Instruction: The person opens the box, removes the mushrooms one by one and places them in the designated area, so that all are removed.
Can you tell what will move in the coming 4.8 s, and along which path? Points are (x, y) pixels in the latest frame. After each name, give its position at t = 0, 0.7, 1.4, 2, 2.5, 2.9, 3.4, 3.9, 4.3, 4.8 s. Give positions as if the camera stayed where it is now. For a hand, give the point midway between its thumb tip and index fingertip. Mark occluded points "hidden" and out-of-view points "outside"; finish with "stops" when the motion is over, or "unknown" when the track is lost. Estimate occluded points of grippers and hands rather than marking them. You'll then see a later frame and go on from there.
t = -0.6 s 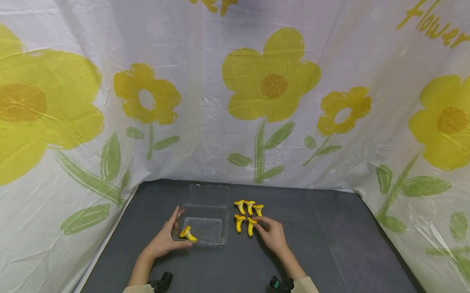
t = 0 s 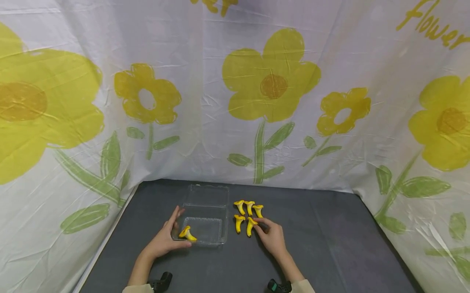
right hand: (248, 222) (249, 222) (248, 216) (224, 211) (205, 217) (195, 219) (188, 220) (184, 223) (183, 227) (182, 230)

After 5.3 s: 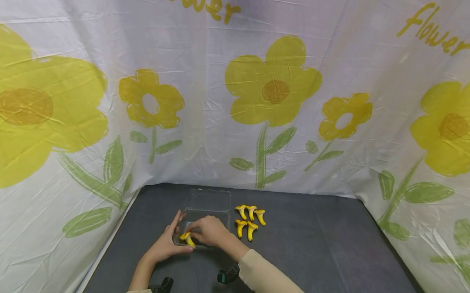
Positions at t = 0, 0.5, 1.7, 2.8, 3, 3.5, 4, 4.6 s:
yellow chanterelle mushroom: (188, 238) (195, 233) (223, 225) (266, 234) stops
right hand: (185, 233) (193, 227) (222, 219) (265, 229) stops

